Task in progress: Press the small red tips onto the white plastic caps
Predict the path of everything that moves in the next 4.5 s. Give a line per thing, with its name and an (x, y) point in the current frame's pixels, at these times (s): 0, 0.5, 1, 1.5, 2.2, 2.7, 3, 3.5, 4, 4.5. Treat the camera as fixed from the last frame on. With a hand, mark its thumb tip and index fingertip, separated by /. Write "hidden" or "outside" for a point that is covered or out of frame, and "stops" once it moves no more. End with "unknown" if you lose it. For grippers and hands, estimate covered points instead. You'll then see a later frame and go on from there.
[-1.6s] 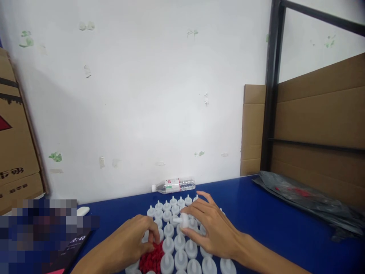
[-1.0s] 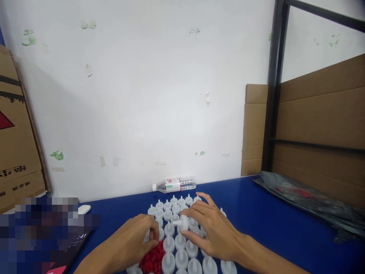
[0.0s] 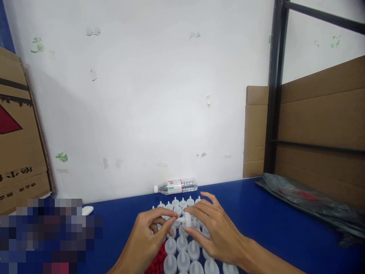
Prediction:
white plastic nozzle cap: (186, 220) (187, 219) (187, 219) (185, 229) (221, 189) (216, 199) (215, 202) hidden hidden hidden
small red tip: (176, 217) (176, 219) (177, 219) (198, 201) (217, 186) (213, 195) hidden hidden hidden hidden
white plastic nozzle cap: (153, 212) (153, 212) (153, 212) (153, 212) (153, 212) (153, 215) (152, 210) (179, 223) (190, 215) (190, 216)
left hand: (176, 217)/(176, 219) (179, 217)/(178, 221) (179, 219)/(182, 221) (175, 224)/(177, 240) (145, 201)/(147, 207) (152, 208)/(157, 210) (152, 206)/(156, 206) (173, 220)/(178, 219) (163, 232)/(165, 236) (160, 246)/(162, 249)
right hand: (188, 228)/(183, 214) (190, 225)/(183, 211) (189, 229)/(183, 212) (187, 236)/(182, 218) (216, 187)/(217, 189) (212, 195)/(214, 199) (212, 193)/(214, 197) (195, 217)/(190, 201) (192, 223)/(187, 208) (192, 224)/(187, 209)

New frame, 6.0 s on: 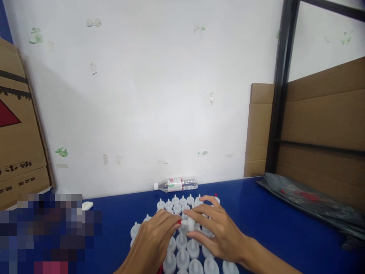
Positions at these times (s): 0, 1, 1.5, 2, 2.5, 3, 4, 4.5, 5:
white plastic nozzle cap: (190, 223) (221, 183) (224, 198) (223, 198) hidden hidden (222, 199) stops
small red tip: (179, 221) (216, 182) (222, 192) hidden hidden hidden (223, 193) stops
white plastic nozzle cap: (161, 205) (161, 205) (161, 205) (161, 205) (161, 204) (163, 197) (181, 211) (180, 215) (177, 220)
left hand: (176, 223)/(184, 225) (155, 206)/(156, 213) (157, 210)/(157, 218) (160, 214)/(166, 202) (162, 196)/(163, 197) (158, 193)/(161, 196) (154, 235)/(154, 238) (153, 243)/(156, 248) (161, 221)/(165, 219)
right hand: (191, 232)/(184, 214) (218, 183)/(217, 183) (224, 192)/(225, 195) (219, 184)/(218, 189) (216, 184)/(215, 191) (196, 201)/(191, 189) (180, 217)/(178, 210) (179, 220)/(177, 212) (177, 227)/(171, 213)

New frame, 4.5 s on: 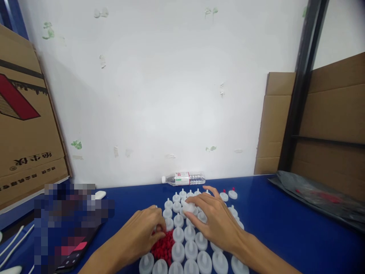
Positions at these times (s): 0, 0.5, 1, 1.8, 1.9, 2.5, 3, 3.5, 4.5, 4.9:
white plastic nozzle cap: (189, 208) (186, 212) (184, 218) (192, 211) (202, 196) (215, 194) hidden hidden (216, 194) (216, 194)
small red tip: hidden (171, 210) (173, 216) (182, 209) (194, 195) hidden hidden hidden (217, 189) (217, 189)
white plastic nozzle cap: (207, 195) (207, 195) (207, 195) (207, 195) (207, 195) (207, 195) (206, 193) (204, 189) (188, 214) (183, 215)
left hand: (162, 232)/(165, 237) (170, 213)/(174, 211) (177, 216)/(181, 213) (171, 210)/(175, 215) (165, 205)/(169, 207) (159, 201)/(158, 208) (167, 223)/(168, 231) (171, 233)/(172, 239) (177, 215)/(185, 212) (177, 215)/(179, 220)
right hand: (188, 212)/(185, 205) (186, 219)/(180, 206) (184, 224)/(178, 208) (192, 206)/(185, 206) (200, 194)/(196, 195) (215, 186)/(214, 187) (206, 189)/(206, 198) (206, 186)/(201, 192) (190, 221)/(182, 212) (187, 225)/(187, 222)

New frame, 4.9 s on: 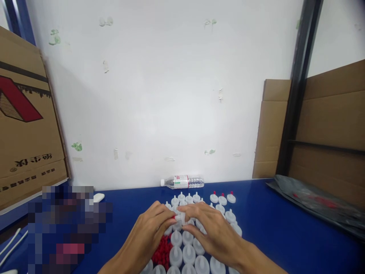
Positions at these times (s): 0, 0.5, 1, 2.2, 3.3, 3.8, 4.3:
white plastic nozzle cap: (181, 218) (190, 209) (207, 190) hidden (207, 195) stops
small red tip: (173, 218) (183, 206) (206, 184) hidden (208, 190) stops
white plastic nozzle cap: (197, 198) (197, 198) (197, 198) (197, 199) (189, 217) (189, 220) (181, 222)
left hand: (175, 218)/(178, 223) (172, 215)/(178, 221) (164, 211)/(168, 219) (163, 233)/(165, 243) (174, 216)/(179, 215) (176, 216)/(184, 217) (176, 215)/(174, 235)
right hand: (185, 228)/(184, 225) (193, 216)/(184, 216) (207, 192)/(202, 189) (199, 198)/(195, 202) (189, 226)/(182, 213) (187, 227)/(180, 216) (191, 223)/(185, 234)

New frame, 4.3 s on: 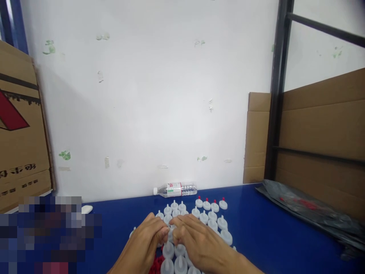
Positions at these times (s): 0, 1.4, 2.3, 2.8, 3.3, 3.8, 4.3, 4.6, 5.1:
white plastic nozzle cap: (173, 232) hidden hidden (214, 200) stops
white plastic nozzle cap: (182, 206) (182, 206) (182, 206) (182, 206) (182, 208) (183, 206) (193, 202) (188, 205) (177, 223)
left hand: (167, 225)/(166, 246) (157, 223)/(153, 238) (159, 228)/(157, 241) (162, 239)/(163, 250) (159, 245)/(163, 253) (157, 250)/(161, 256) (158, 238)/(162, 247) (159, 220)/(162, 223) (166, 225)/(175, 223)
right hand: (183, 232)/(176, 244) (212, 195)/(207, 195) (202, 191)/(199, 197) (188, 211)/(181, 207) (185, 209)/(179, 206) (183, 204)/(178, 208) (189, 201)/(188, 201) (187, 210)/(184, 204) (178, 230)/(173, 218)

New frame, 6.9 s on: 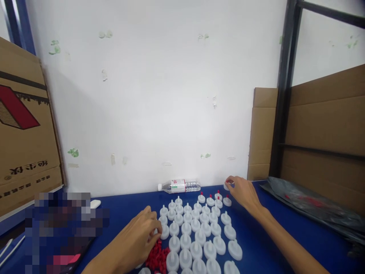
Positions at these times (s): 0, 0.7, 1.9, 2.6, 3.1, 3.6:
white plastic nozzle cap: (228, 186) hidden (227, 195) stops
white plastic nozzle cap: (188, 209) (188, 209) (184, 219) (185, 221) (184, 227) (176, 238)
small red tip: hidden hidden (172, 220) (175, 223) (177, 230) hidden
left hand: (156, 233)/(160, 240) (160, 233)/(161, 239) (170, 223)/(175, 219) (174, 226)/(178, 228) (179, 235)/(175, 206) (180, 254)/(183, 234)
right hand: (226, 183)/(227, 182) (213, 182)/(212, 192) (184, 221)/(178, 219) (181, 224)/(176, 222) (180, 231)/(175, 231) (175, 243)/(175, 246)

